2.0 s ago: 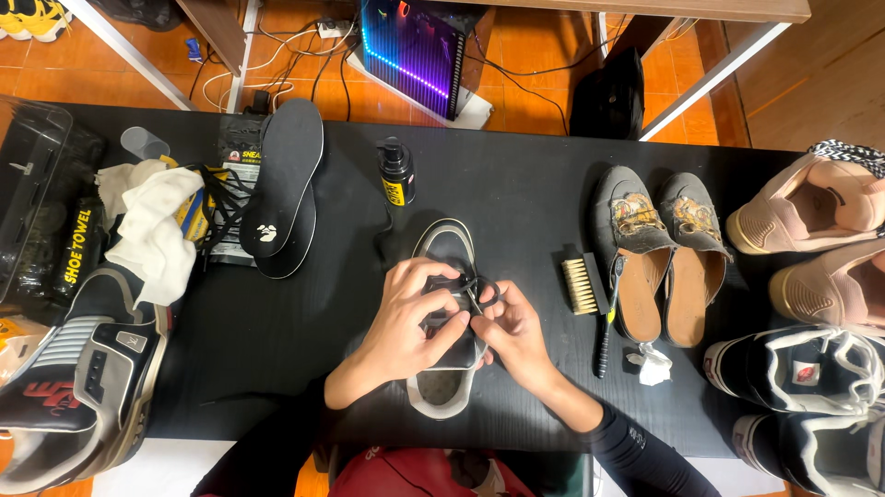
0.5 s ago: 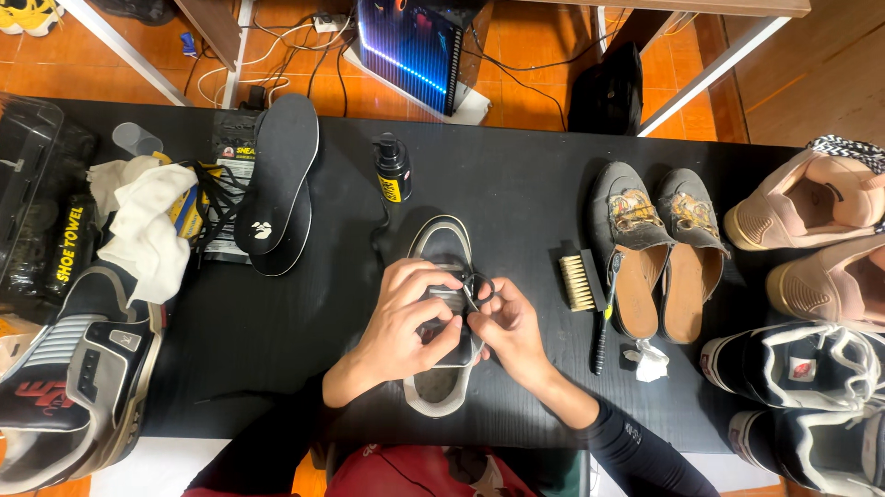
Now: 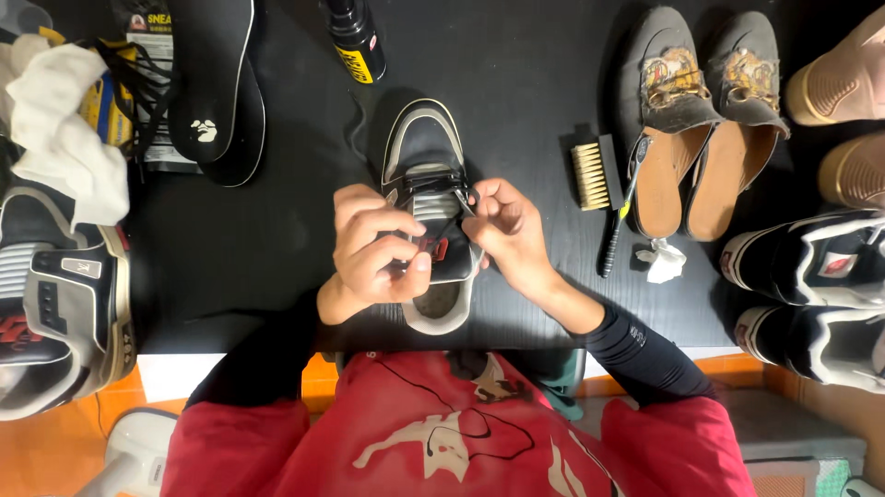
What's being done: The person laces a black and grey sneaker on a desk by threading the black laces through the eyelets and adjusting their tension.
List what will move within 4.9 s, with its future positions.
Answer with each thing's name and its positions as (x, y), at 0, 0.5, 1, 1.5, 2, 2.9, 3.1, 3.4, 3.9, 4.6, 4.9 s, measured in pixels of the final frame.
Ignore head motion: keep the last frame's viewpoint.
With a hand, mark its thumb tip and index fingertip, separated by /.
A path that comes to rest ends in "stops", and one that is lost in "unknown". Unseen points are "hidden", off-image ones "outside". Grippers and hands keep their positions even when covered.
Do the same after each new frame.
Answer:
black and grey sneaker: (433, 218) (435, 224) (433, 226) (435, 237) stops
left hand: (428, 251)/(408, 256) (407, 291)/(395, 280) (395, 214)/(393, 215) (430, 220)/(436, 211) stops
right hand: (467, 225)/(470, 203) (472, 229)/(472, 196) (468, 226)/(471, 204) (478, 204)/(466, 200) stops

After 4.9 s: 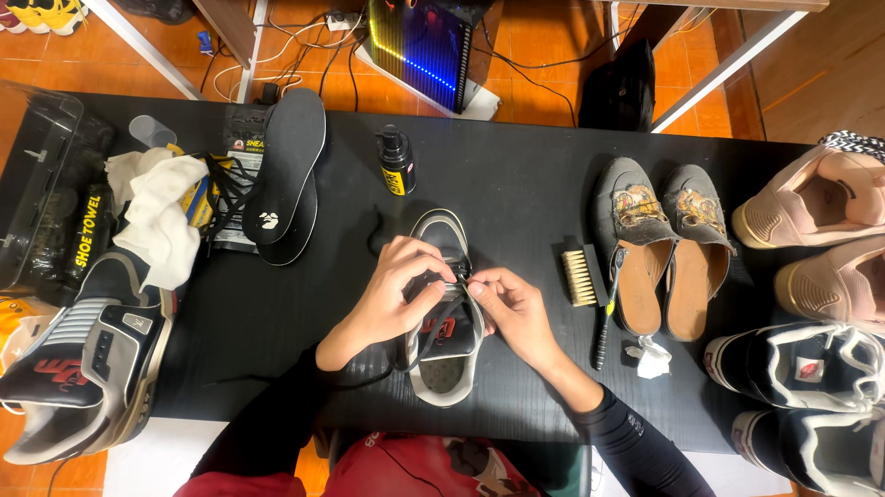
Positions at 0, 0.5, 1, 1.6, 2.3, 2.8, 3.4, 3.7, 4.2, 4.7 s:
black shoelace: (460, 276) (461, 276) (461, 275) (462, 276) (463, 277) (452, 287) stops
left hand: (442, 289)/(447, 281) (443, 288)/(448, 281) (442, 289)/(448, 282) (442, 290)/(448, 283) (442, 290)/(448, 283) (425, 277)/(429, 270) (434, 294)/(430, 286) (432, 273)/(427, 271) (441, 304)/(426, 306) (429, 300)/(415, 301)
right hand: (477, 287)/(469, 285) (478, 287)/(469, 285) (478, 287)/(469, 285) (478, 288)/(470, 286) (479, 290)/(470, 287) (481, 298)/(477, 299) (477, 301)/(475, 295) (483, 297)/(475, 301) (484, 308)/(483, 305) (485, 306)/(481, 301)

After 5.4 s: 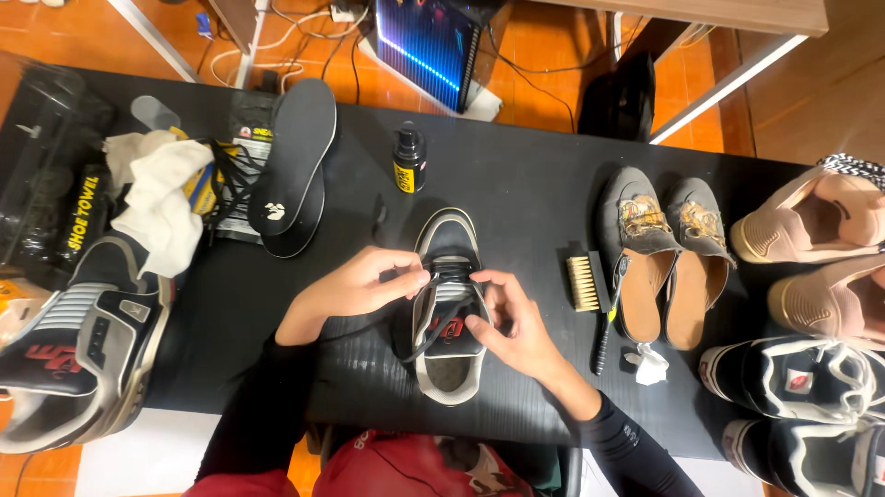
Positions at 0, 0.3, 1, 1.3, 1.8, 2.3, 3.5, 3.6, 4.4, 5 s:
black shoelace: (448, 276) (449, 279) (423, 265) (391, 278) (362, 294) (355, 299) (431, 254) (430, 247) (443, 272) (425, 264)
left hand: (422, 281)/(414, 292) (423, 282)/(420, 289) (336, 260)/(332, 247) (220, 299)/(222, 276) (114, 399)/(129, 367) (109, 388)/(116, 389) (277, 201)/(277, 201) (360, 211)/(357, 211) (426, 287)/(427, 273) (432, 288)/(427, 278)
right hand: (470, 321)/(477, 279) (479, 320)/(478, 284) (501, 301)/(503, 281) (499, 300)/(498, 279) (495, 300)/(496, 276) (489, 297)/(490, 272) (494, 308)/(490, 277) (494, 310)/(489, 279) (514, 311)/(501, 284) (468, 313)/(465, 293)

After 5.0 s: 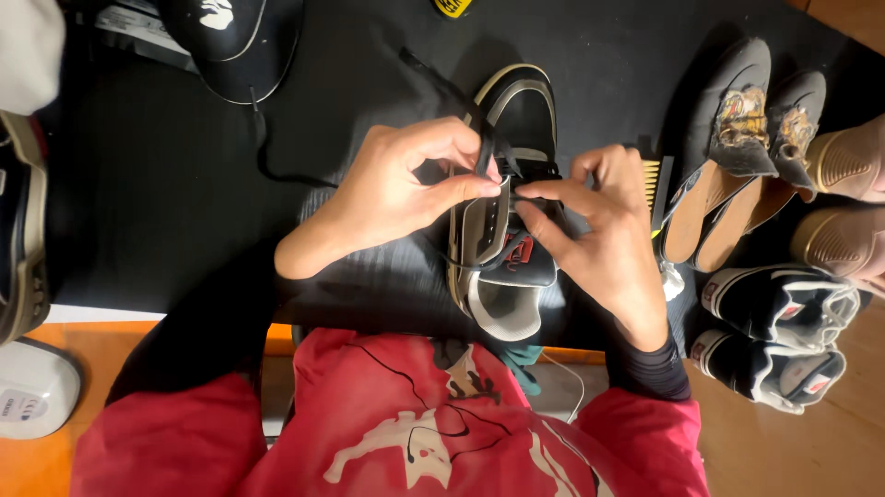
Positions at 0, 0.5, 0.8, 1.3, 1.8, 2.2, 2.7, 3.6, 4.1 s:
black and grey sneaker: (506, 204) (509, 203) (515, 204) (516, 211) (522, 230) (529, 247) (533, 257) (522, 239) (515, 224)
black shoelace: (487, 142) (494, 146) (502, 151) (499, 157) (508, 159) (531, 177) (504, 198) (567, 209) (554, 214)
left hand: (492, 184)/(485, 165) (495, 191)/(485, 178) (492, 208)/(480, 190) (502, 222)/(490, 190) (501, 250)/(501, 210) (511, 253)/(491, 209) (523, 274)/(512, 230) (501, 242)/(495, 217) (500, 235)/(489, 206)
right hand: (523, 216)/(529, 190) (510, 227)/(516, 189) (514, 225)/(520, 189) (514, 224)/(522, 203) (545, 234)/(560, 216) (557, 234)/(566, 212) (533, 238)/(540, 224) (669, 219)/(668, 222) (833, 249)/(798, 250)

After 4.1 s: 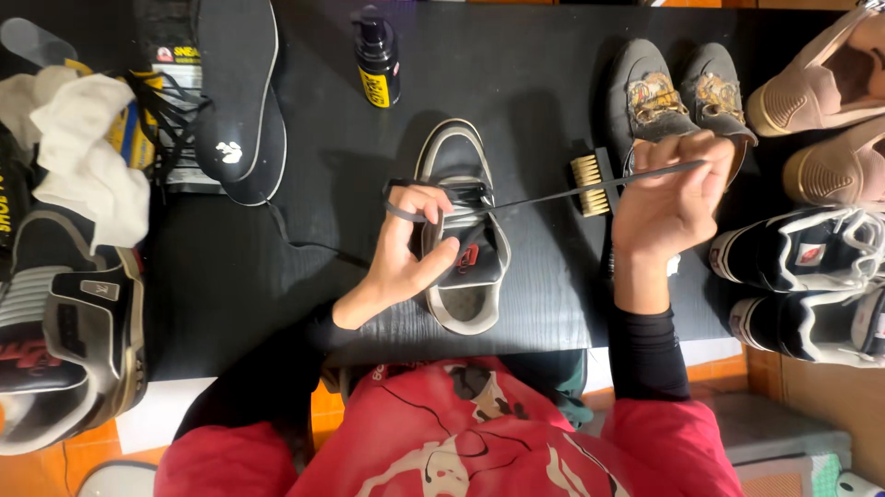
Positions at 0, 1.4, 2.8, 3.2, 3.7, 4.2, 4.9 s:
black and grey sneaker: (459, 228) (456, 221) (465, 228) (467, 228) (446, 226) (441, 221) (440, 218)
black shoelace: (484, 210) (446, 193) (471, 201) (461, 204) (436, 200) (461, 208) (464, 203)
left hand: (453, 241)/(432, 219) (390, 169)/(404, 182) (441, 235)/(429, 185) (451, 237)/(434, 181) (438, 241)/(418, 186) (430, 239)/(424, 175) (424, 219)/(425, 192)
right hand: (708, 163)/(695, 175) (475, 229)/(480, 209) (593, 201)/(592, 197) (491, 231)/(490, 214) (452, 219)/(458, 215) (506, 194)/(510, 210) (496, 209)/(491, 209)

